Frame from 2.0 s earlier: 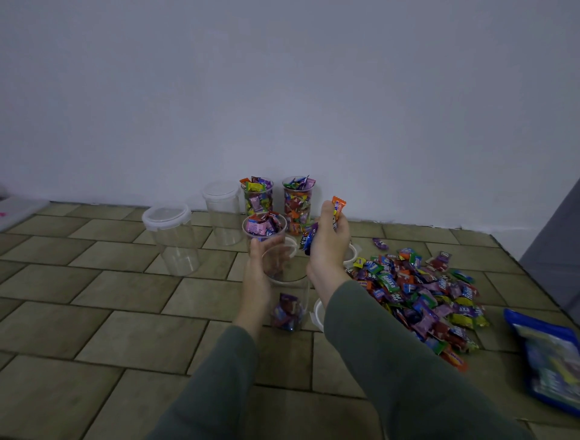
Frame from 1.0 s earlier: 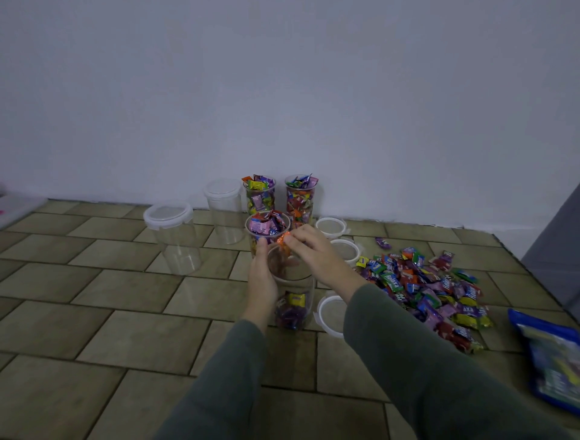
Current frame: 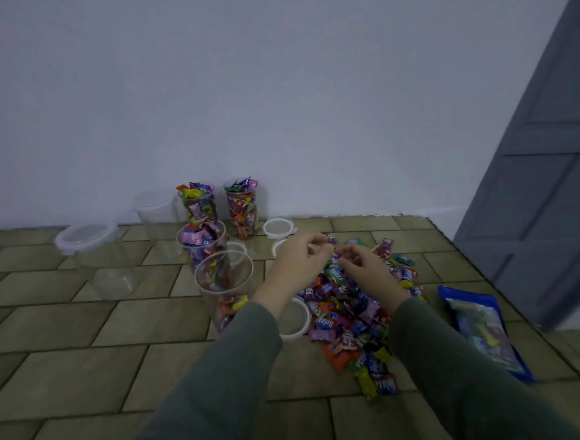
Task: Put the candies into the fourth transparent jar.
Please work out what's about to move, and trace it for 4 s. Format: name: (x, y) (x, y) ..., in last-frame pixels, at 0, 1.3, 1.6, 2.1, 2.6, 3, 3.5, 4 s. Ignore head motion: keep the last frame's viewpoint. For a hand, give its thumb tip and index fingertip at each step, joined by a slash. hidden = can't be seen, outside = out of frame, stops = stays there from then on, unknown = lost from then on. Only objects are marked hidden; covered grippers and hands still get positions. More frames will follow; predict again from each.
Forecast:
handful of wrapped candies: hidden hidden (339, 250) (335, 237) (332, 209) (297, 187) (220, 213) (214, 233)
handful of wrapped candies: hidden hidden (360, 245) (369, 235) (370, 224) (343, 218) (269, 220) (268, 228)
left hand: (330, 243)/(329, 239) (348, 247)/(337, 243) (346, 245)/(334, 248) (334, 227)/(330, 232) (334, 201)/(331, 203) (299, 173)/(294, 179) (220, 199)/(216, 202) (217, 221)/(214, 221)
right hand: (337, 258)/(333, 255) (347, 243)/(353, 235) (356, 242)/(358, 240) (364, 229)/(364, 236) (372, 208)/(364, 221) (343, 196)/(343, 208) (272, 199)/(268, 210) (271, 211)/(263, 222)

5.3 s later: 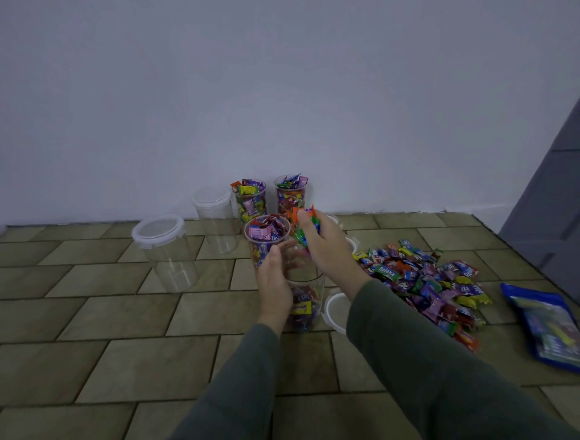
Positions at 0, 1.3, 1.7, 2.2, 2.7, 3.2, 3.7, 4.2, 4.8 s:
handful of wrapped candies: hidden hidden hidden hidden (366, 263) (375, 257) (370, 240) (311, 224) (288, 251)
handful of wrapped candies: hidden hidden hidden hidden (413, 261) (419, 240) (399, 234) (357, 216) (335, 228)
left hand: (275, 241)/(300, 244) (295, 223)/(300, 214) (393, 265)/(394, 255) (393, 280)/(387, 259) (369, 275)/(373, 264) (380, 252)/(380, 247) (368, 227)/(369, 221) (309, 212)/(314, 201) (309, 245)/(306, 241)
right hand: (300, 209)/(294, 222) (359, 257)/(357, 251) (401, 283)/(401, 275) (397, 275)/(400, 260) (407, 258)/(417, 272) (415, 231)/(415, 254) (409, 209)/(391, 220) (368, 190)/(359, 197) (351, 205)/(336, 213)

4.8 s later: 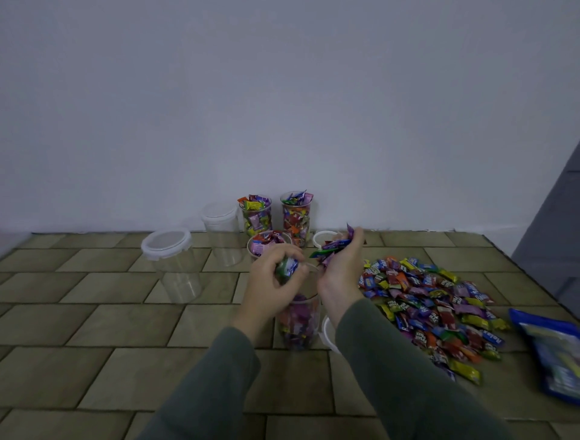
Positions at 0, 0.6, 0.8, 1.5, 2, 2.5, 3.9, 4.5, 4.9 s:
handful of wrapped candies: (333, 247) (321, 243) (317, 239) (288, 251) (295, 272) hidden hidden hidden hidden
handful of wrapped candies: hidden hidden hidden hidden hidden hidden hidden (399, 304) (394, 274)
handful of wrapped candies: hidden hidden hidden hidden hidden hidden hidden (441, 303) (431, 279)
left hand: (307, 263)/(304, 259) (267, 269)/(289, 264) (266, 270)/(293, 267) (269, 269)/(293, 267) (269, 266)/(294, 263) (274, 258)/(279, 250) (427, 344)/(412, 329) (409, 304)/(396, 295) (408, 266)/(395, 267)
right hand: (349, 225)/(335, 232) (332, 219)/(320, 224) (321, 214)/(306, 228) (285, 246)/(289, 263) (289, 268)/(293, 266) (330, 273)/(326, 269) (432, 325)/(432, 302) (432, 294)/(424, 289) (434, 256)/(416, 263)

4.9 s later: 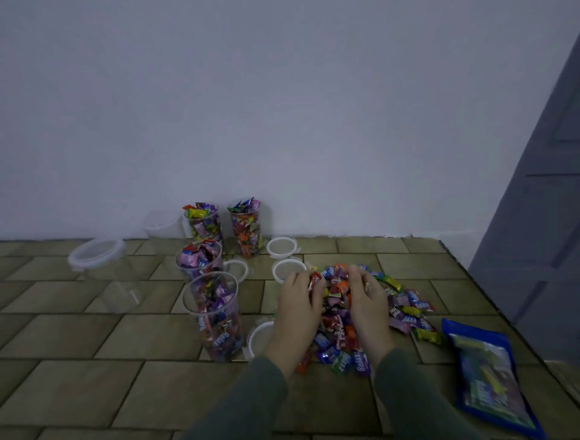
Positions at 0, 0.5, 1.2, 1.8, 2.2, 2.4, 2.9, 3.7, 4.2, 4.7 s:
handful of wrapped candies: (314, 284) (241, 241) (186, 252) hidden hidden hidden hidden hidden hidden hidden
handful of wrapped candies: (349, 289) (277, 250) (226, 254) (230, 254) (222, 261) (214, 263) hidden hidden hidden hidden
left hand: (324, 276)/(318, 277) (249, 234)/(251, 235) (194, 243)/(204, 246) (197, 252)/(204, 250) (181, 274)/(214, 270) (180, 272)/(212, 271) (183, 271)/(212, 271) (178, 273)/(213, 270) (185, 272)/(214, 275) (229, 246)/(233, 239)
right hand: (351, 265)/(338, 272) (285, 223)/(271, 231) (236, 229)/(223, 230) (242, 230)/(229, 232) (231, 230)/(219, 236) (217, 239)/(208, 244) (198, 292)/(178, 271) (205, 291)/(196, 284) (207, 293)/(202, 287) (270, 271)/(273, 271)

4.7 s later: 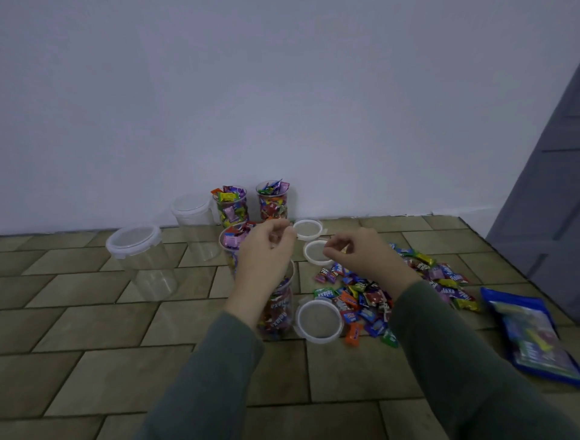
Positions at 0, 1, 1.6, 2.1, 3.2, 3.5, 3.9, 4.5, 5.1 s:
handful of wrapped candies: hidden hidden hidden (349, 269) (349, 233) (339, 228) (282, 225) (263, 250) (261, 270)
handful of wrapped candies: hidden hidden hidden (361, 254) (380, 224) (375, 219) (321, 219) (291, 231) (289, 232)
left hand: (289, 224)/(288, 218) (359, 267)/(339, 259) (359, 267)/(342, 259) (355, 266)/(347, 260) (339, 220)/(340, 215) (326, 210)/(322, 204) (270, 210)/(267, 201) (255, 239)/(259, 231) (242, 259)/(254, 250)
right hand: (325, 249)/(325, 249) (347, 255)/(345, 248) (347, 256)/(350, 254) (359, 243)/(366, 256) (389, 200)/(378, 208) (384, 196)/(373, 203) (331, 194)/(321, 203) (311, 206)/(294, 214) (306, 206)/(289, 213)

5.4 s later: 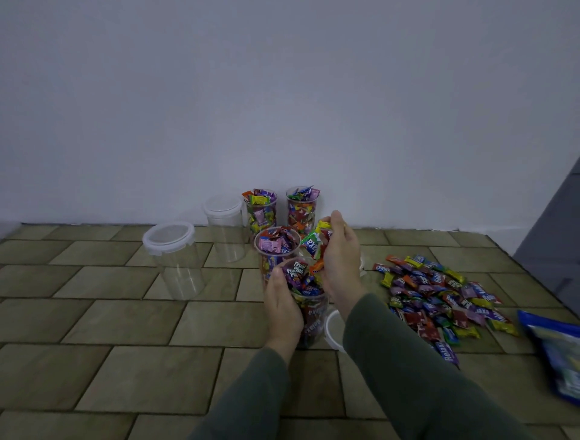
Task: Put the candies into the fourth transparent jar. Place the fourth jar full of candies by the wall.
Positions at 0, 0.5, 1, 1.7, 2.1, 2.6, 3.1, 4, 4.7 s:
transparent plastic jar: (309, 306) (309, 306) (309, 306) (309, 306) (309, 306) (299, 303) (337, 278) (375, 212) (376, 216)
round white-rimmed jar lid: (334, 330) (334, 330) (334, 330) (334, 330) (334, 330) (343, 334) (370, 293) (400, 243) (392, 245)
handful of wrapped candies: (317, 243) (312, 242) (299, 264) (297, 277) (306, 279) hidden hidden hidden hidden
left hand: (281, 268)/(296, 258) (281, 263)/(293, 257) (280, 265)/(297, 259) (279, 264)/(300, 260) (293, 270)/(299, 262) (322, 311)/(288, 270) (364, 284)/(326, 242) (395, 211)/(364, 195) (396, 219)/(367, 200)
right hand: (332, 212)/(316, 223) (316, 218)/(304, 233) (284, 265)/(284, 255) (294, 277)/(287, 266) (343, 268)/(340, 260) (344, 309)/(336, 302) (378, 274)/(376, 272) (414, 233)/(412, 235) (401, 236)/(402, 241)

